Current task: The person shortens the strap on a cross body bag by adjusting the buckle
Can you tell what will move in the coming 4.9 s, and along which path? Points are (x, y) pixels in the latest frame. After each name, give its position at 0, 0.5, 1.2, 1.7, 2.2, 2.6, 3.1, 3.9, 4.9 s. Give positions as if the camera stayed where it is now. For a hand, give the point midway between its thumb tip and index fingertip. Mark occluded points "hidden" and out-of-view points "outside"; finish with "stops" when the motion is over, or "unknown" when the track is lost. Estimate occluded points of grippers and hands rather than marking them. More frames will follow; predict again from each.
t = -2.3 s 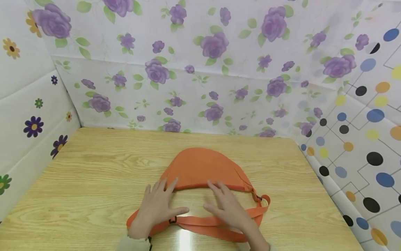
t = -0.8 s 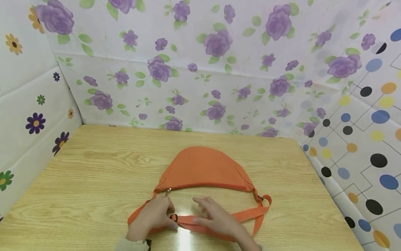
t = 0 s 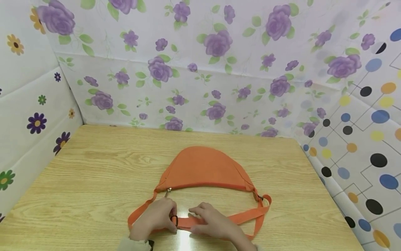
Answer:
left hand: (174, 222) (183, 214) (191, 207) (195, 206) (197, 210) (194, 208) (196, 208) (199, 208) (196, 207)
right hand: (188, 217) (191, 213) (196, 205) (198, 204) (196, 206) (201, 208) (202, 205) (198, 205) (206, 207)

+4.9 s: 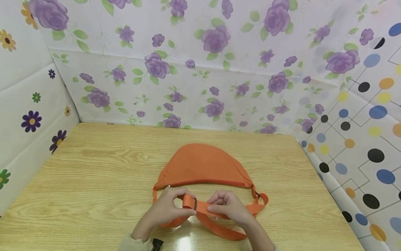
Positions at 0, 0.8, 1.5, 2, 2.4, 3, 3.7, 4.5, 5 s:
right hand: (205, 205) (203, 204) (199, 202) (199, 202) (205, 203) (211, 203) (210, 200) (202, 198) (199, 197)

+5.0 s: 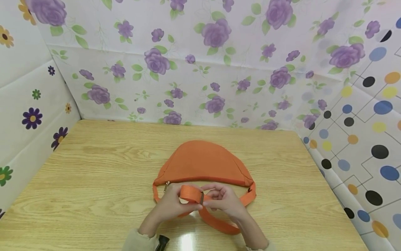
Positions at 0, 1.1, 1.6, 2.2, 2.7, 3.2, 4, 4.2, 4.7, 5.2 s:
right hand: (199, 194) (205, 196) (207, 196) (203, 195) (200, 194) (205, 195) (206, 194) (205, 194) (203, 193) (201, 194)

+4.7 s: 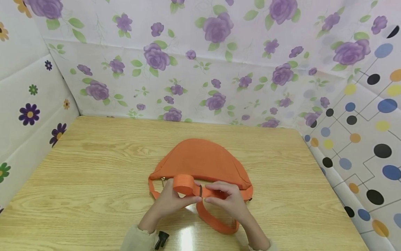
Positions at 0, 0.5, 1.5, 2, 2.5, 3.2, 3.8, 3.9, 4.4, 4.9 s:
right hand: (203, 192) (201, 192) (207, 193) (207, 192) (206, 194) (203, 194) (212, 193) stops

